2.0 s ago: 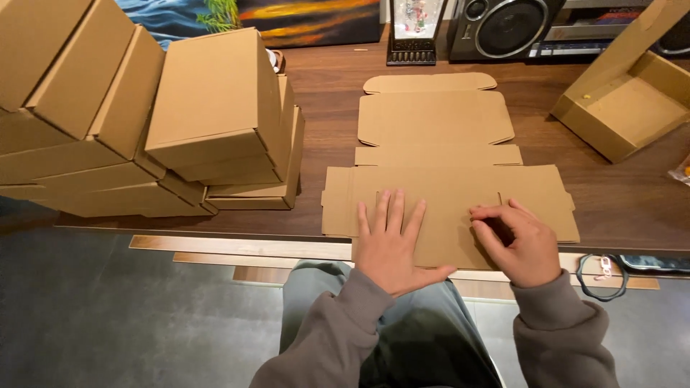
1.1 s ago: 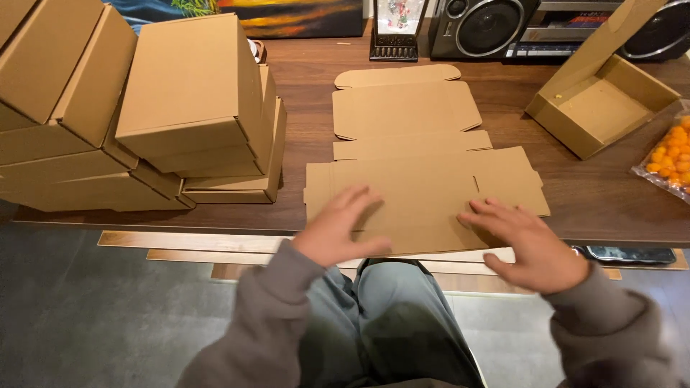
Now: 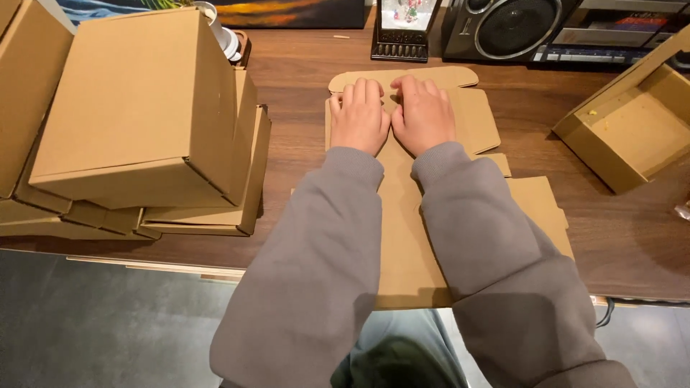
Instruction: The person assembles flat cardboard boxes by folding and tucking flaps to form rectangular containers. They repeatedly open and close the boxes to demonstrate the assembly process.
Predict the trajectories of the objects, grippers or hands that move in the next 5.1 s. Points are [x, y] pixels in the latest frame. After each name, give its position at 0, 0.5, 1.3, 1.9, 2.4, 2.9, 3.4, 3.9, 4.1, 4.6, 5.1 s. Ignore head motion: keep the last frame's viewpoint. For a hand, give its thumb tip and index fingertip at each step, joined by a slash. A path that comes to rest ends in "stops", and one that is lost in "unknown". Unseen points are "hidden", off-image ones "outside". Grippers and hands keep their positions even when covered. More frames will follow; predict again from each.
left hand: [380, 113]/[378, 100] [377, 107]/[384, 94] [378, 105]/[365, 100] [381, 114]/[346, 97] [383, 124]/[348, 84] [385, 129]/[356, 77] [397, 161]/[361, 99] [377, 161]/[358, 96] [361, 162]/[345, 102] [366, 166]/[371, 123] [407, 180]/[395, 162]
right hand: [400, 110]/[397, 91] [404, 109]/[393, 71] [419, 108]/[422, 70] [451, 101]/[467, 71] [450, 102]/[461, 75] [447, 102]/[441, 94] [395, 156]/[416, 107] [432, 156]/[451, 101] [459, 156]/[482, 105] [450, 155]/[446, 120] [407, 181]/[409, 151]

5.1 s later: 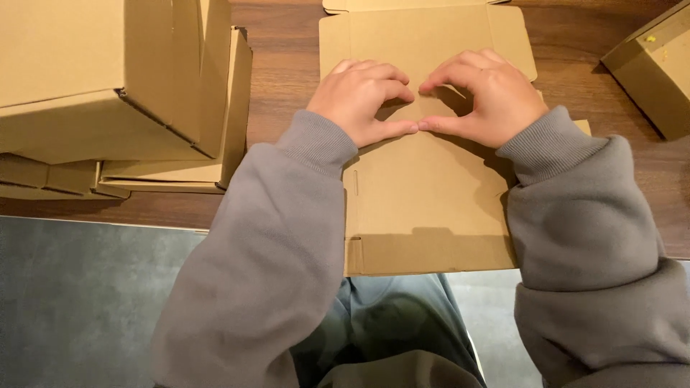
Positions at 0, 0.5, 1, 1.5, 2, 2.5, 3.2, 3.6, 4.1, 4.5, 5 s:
flat cardboard box blank: [425, 116] [427, 118] [431, 121] [433, 128] [432, 146] [432, 140] [424, 136] [421, 135] [421, 133] [420, 133] [423, 141]
left hand: [422, 127]/[406, 103] [394, 129]/[390, 105] [360, 128]/[360, 118] [351, 145]/[344, 118] [338, 271]/[325, 221] [340, 267]/[327, 218] [411, 273]/[434, 252] [416, 275]/[409, 249] [417, 275]/[399, 246] [399, 282]/[367, 252] [363, 296]/[336, 262]
right hand: [421, 128]/[425, 89] [444, 125]/[450, 103] [499, 121]/[508, 96] [541, 130]/[567, 91] [522, 250]/[538, 222] [525, 245]/[531, 220] [420, 277]/[421, 260] [417, 281]/[414, 253] [426, 269]/[422, 247] [472, 267]/[464, 254] [517, 262]/[515, 253]

